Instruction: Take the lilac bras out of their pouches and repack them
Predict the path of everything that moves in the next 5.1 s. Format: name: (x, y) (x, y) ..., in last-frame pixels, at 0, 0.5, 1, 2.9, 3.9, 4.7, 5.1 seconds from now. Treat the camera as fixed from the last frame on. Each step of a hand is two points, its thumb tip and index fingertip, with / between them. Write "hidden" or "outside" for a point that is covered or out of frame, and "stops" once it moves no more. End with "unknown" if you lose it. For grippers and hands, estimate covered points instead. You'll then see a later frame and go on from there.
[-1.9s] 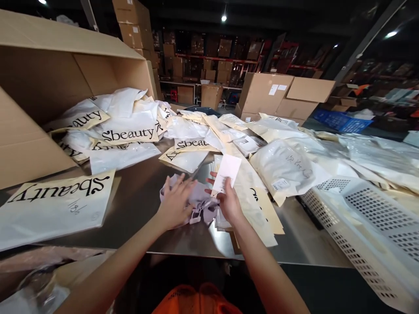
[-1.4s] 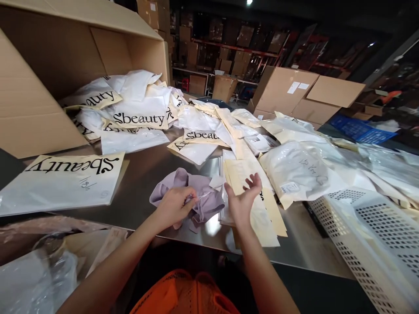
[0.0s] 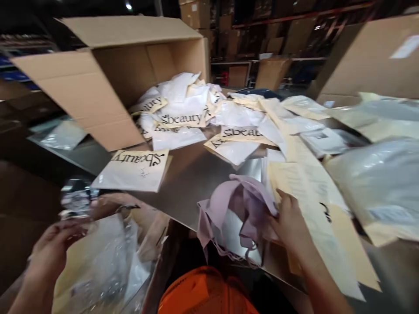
lilac bra with tags: (237, 209) (230, 212) (228, 218) (230, 196) (222, 199) (233, 204) (236, 206)
right hand: (267, 210)/(271, 191) (263, 206)/(266, 214) (388, 199)/(353, 208) (273, 193)/(267, 192) (238, 197)/(235, 198) (264, 251)/(266, 224) (265, 258)/(293, 237)

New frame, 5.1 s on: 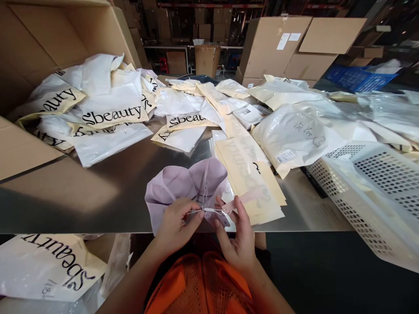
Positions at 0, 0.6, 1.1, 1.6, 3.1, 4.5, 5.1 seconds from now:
left hand: (202, 210)/(200, 215) (201, 213)/(205, 208) (203, 218)/(208, 210) (205, 217)/(206, 220) (171, 203)/(170, 205) (193, 215)/(193, 209) (197, 217)/(198, 228)
right hand: (218, 223)/(232, 197) (214, 226)/(237, 197) (213, 226)/(234, 198) (214, 223)/(228, 194) (195, 217)/(193, 208) (205, 215)/(205, 186) (205, 230)/(200, 215)

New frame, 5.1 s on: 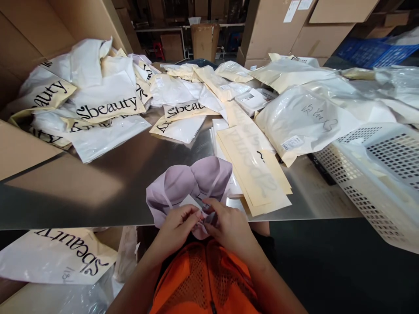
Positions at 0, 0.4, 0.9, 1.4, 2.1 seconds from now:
left hand: (200, 210)/(201, 220) (192, 206)/(192, 215) (200, 217)/(196, 218) (192, 205)/(186, 204) (198, 206)/(203, 209)
right hand: (209, 221)/(203, 207) (208, 222)/(203, 218) (198, 228)/(195, 192) (197, 221)/(194, 218) (206, 212)/(204, 215)

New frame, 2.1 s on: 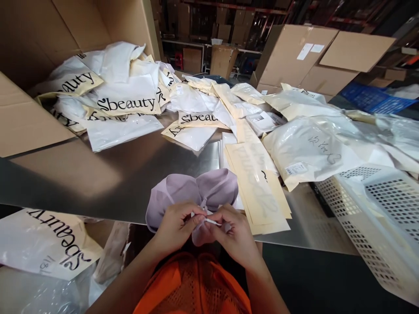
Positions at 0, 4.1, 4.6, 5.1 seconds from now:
lilac bra with tags: (192, 194) (201, 156) (188, 211) (211, 208)
right hand: (210, 222)/(208, 224) outside/(393, 164) (300, 223)/(300, 224) (305, 208)/(308, 214)

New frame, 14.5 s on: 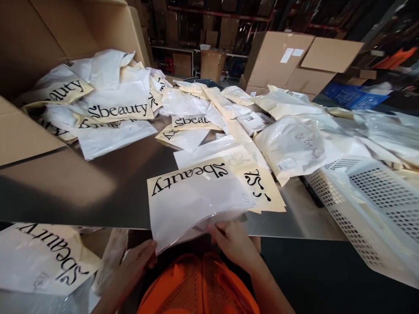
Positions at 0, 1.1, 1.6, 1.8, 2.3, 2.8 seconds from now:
fresh Sbeauty zip pouch: (196, 201) (175, 201) (179, 209) (189, 217) (206, 222) (201, 228)
left hand: (159, 239)/(155, 257) (214, 232)/(213, 257) (172, 222)/(168, 247) (116, 232)/(108, 258) (137, 178)/(132, 203) (169, 155)/(167, 143)

